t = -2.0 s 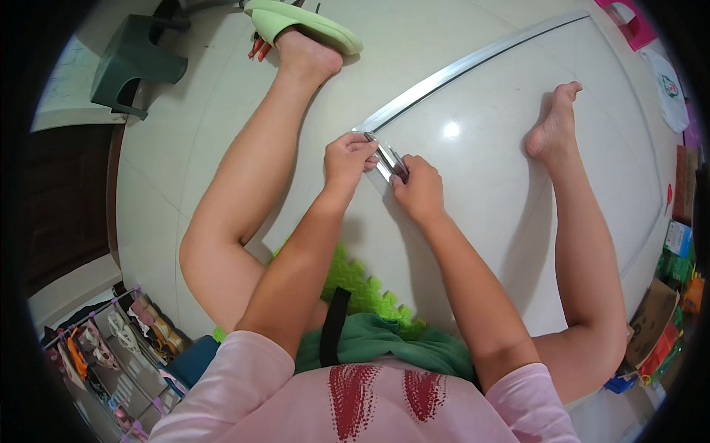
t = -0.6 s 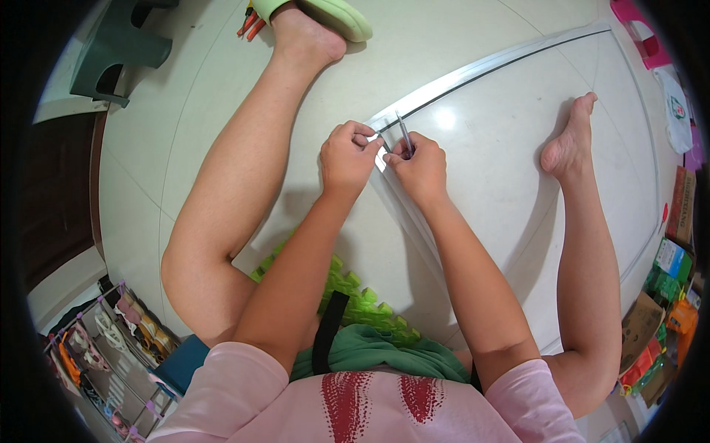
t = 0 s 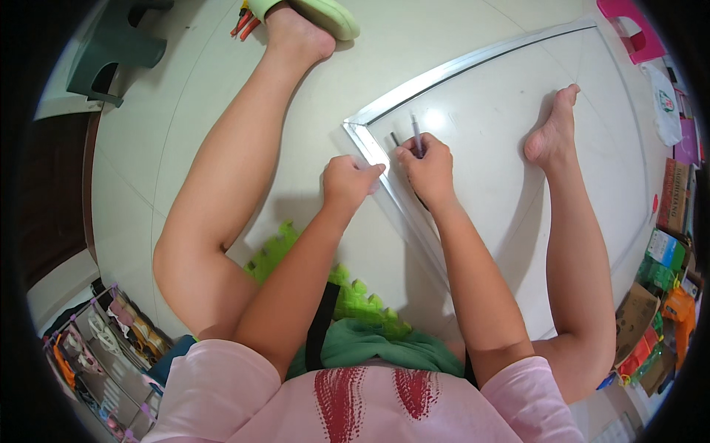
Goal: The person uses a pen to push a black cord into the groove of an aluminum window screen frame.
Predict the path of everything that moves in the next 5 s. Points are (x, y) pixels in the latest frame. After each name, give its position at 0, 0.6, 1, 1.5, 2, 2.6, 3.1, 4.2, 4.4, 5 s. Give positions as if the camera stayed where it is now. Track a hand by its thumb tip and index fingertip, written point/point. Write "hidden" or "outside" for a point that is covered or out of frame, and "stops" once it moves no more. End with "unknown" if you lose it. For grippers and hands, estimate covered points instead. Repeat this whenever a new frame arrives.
aluminum window screen frame: (460, 65) (474, 58) (471, 63) stops
purple and silver pen: (418, 141) (439, 168) (404, 140) (397, 136) (399, 131) (394, 129) (391, 126) (397, 145) (401, 141) (395, 135)
black rubber cord: (423, 205) (497, 244) (426, 238) (375, 139) (373, 137) (373, 140) (406, 198) (382, 152) (432, 214) (431, 224)
left hand: (383, 168)/(370, 176) (388, 159)/(374, 164) (382, 172)/(366, 178) (362, 151)/(348, 141) (370, 139)/(361, 134) (365, 137)/(359, 134) (367, 138)/(359, 137) (367, 154)/(365, 142) (367, 145)/(364, 136) (372, 141)/(361, 129)
right hand: (401, 151)/(406, 152) (418, 179)/(424, 184) (389, 154)/(396, 157) (379, 149)/(388, 152) (378, 147)/(392, 153) (383, 143)/(393, 151) (383, 144)/(395, 151) (389, 162)/(401, 153) (387, 154)/(400, 157) (385, 150)/(398, 156)

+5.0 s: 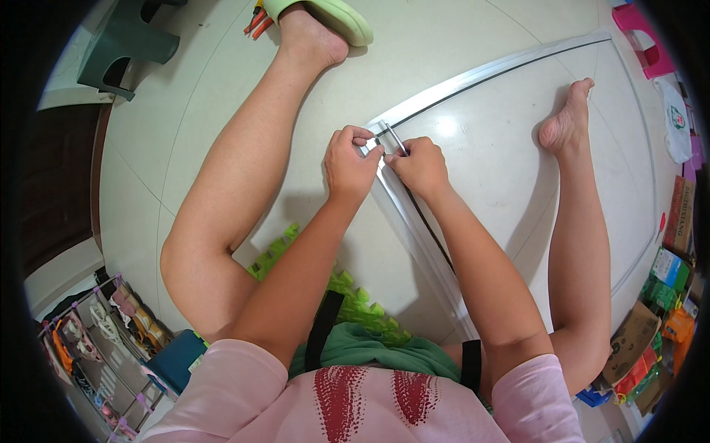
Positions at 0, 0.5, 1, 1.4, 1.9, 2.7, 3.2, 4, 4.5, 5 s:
black rubber cord: (433, 234) (434, 228) (442, 224) (443, 220) (443, 220) (453, 234) (460, 239) (458, 239) (465, 255) (457, 243)
right hand: (390, 160)/(402, 165) (408, 151)/(414, 166) (405, 153)/(410, 160) (406, 150)/(409, 157) (407, 152)/(410, 157) (405, 150)/(408, 157) (405, 156)/(408, 158) stops

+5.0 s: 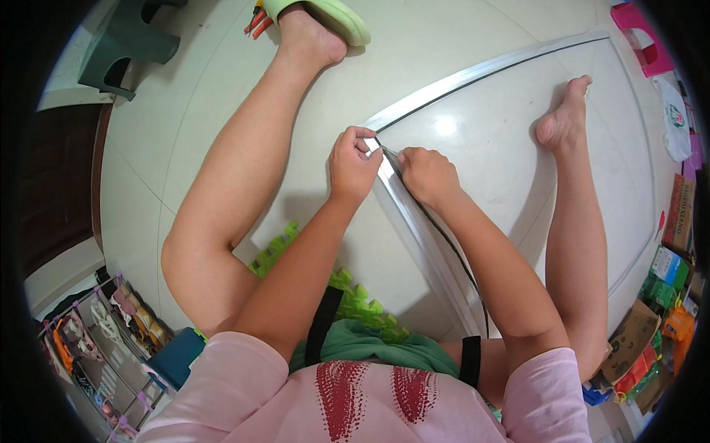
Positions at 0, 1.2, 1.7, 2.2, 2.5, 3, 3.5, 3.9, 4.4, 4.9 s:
aluminum window screen frame: (477, 72) (501, 80) (507, 90) (496, 89) stops
purple and silver pen: (395, 155) (446, 236) (436, 236) (418, 150) (419, 149) (422, 157) (415, 157) (411, 150) (406, 143) (412, 151)
black rubber cord: (445, 237) (418, 380) (418, 380) (449, 244) (448, 232) (448, 234) (446, 233) (447, 235) (449, 238) (452, 243)
left hand: (378, 152)/(371, 139) (421, 201)/(408, 210) (391, 164)/(382, 159) (400, 150)/(396, 130) (401, 150)/(396, 129) (400, 151)/(394, 129) (400, 149)/(390, 127) (401, 145)/(392, 126) (401, 146)/(390, 125) (401, 144)/(385, 122)
right hand: (405, 158)/(407, 164) (438, 254)/(456, 247) (426, 249)/(450, 245) (425, 150)/(432, 163) (425, 151)/(432, 160) (426, 167)/(414, 139) (420, 164)/(407, 139) (417, 162)/(404, 136) (424, 164)/(407, 129) (426, 166)/(411, 136)

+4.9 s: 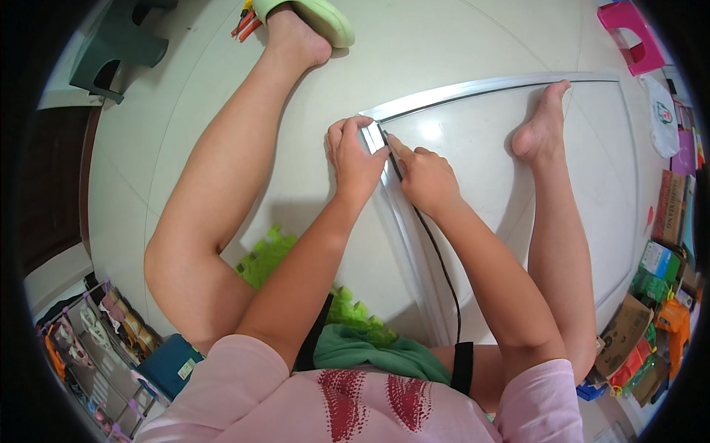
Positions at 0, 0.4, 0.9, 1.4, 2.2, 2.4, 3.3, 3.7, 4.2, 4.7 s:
purple and silver pen: (394, 152) (393, 154) (393, 154) (394, 162) hidden hidden (399, 162) (396, 165) (404, 171) (398, 172)
black rubber cord: (432, 238) (433, 240) (459, 286) (458, 292) (461, 271) (464, 293) (452, 270) (453, 272) (457, 279) (442, 281)
right hand: (408, 166)/(393, 137) (406, 167)/(391, 140) (408, 172)/(395, 143) (407, 173)/(391, 147) (403, 168)/(389, 140) (399, 170)/(383, 142) (410, 170)/(394, 145) (409, 174)/(394, 151) (415, 184)/(399, 154) (406, 182)/(396, 158)

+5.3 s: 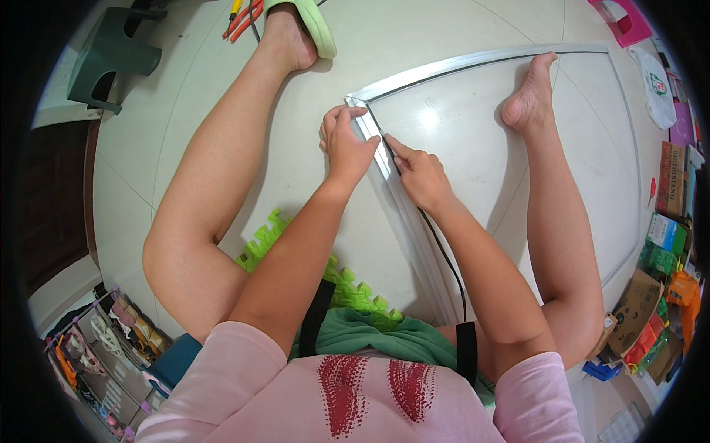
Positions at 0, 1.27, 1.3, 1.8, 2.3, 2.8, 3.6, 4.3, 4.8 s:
aluminum window screen frame: (464, 61) (466, 60) (466, 60) (470, 59) (471, 59) (472, 59) (470, 57) (480, 50) (463, 35)
purple and silver pen: (392, 152) hidden hidden (399, 161) (397, 159) hidden hidden (420, 191) (397, 138)
black rubber cord: (433, 235) (381, 127) (380, 128) (437, 238) (437, 242) (382, 129) (382, 134) (410, 175) (397, 162)
left hand: (375, 139)/(363, 113) (377, 140)/(371, 116) (378, 139)/(371, 116) (378, 139)/(370, 116) (378, 140)/(370, 117) (376, 140)/(370, 116) (380, 148)/(366, 152) (390, 164)/(382, 175) (372, 149)/(357, 156)
right hand: (402, 160)/(390, 138) (405, 168)/(391, 141) (404, 169)/(390, 142) (406, 170)/(395, 143) (404, 170)/(395, 145) (411, 180)/(395, 148) (410, 182)/(393, 154) (415, 211)/(428, 185) (405, 155)/(398, 130)

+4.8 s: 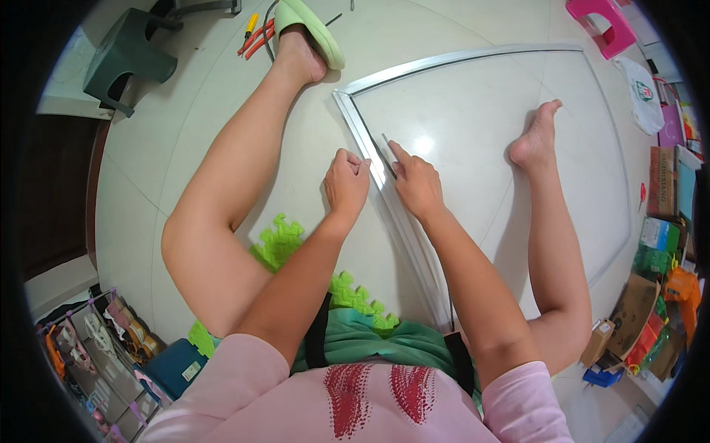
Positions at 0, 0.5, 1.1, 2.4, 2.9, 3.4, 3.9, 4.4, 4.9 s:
purple and silver pen: (392, 151) (379, 152) (385, 158) (386, 163) (387, 160) (388, 166) (393, 169) (392, 166) (391, 162)
black rubber cord: (392, 173) (427, 236) (429, 236) (437, 253) (442, 260) (438, 259) (431, 248) stops
right hand: (398, 165)/(392, 144) (389, 163)/(379, 144) (398, 170)/(383, 149) (403, 178)/(387, 154) (407, 185)/(391, 154) (401, 182)/(389, 158) (401, 182)/(389, 158) (407, 185)/(389, 160) (405, 179)/(391, 154)

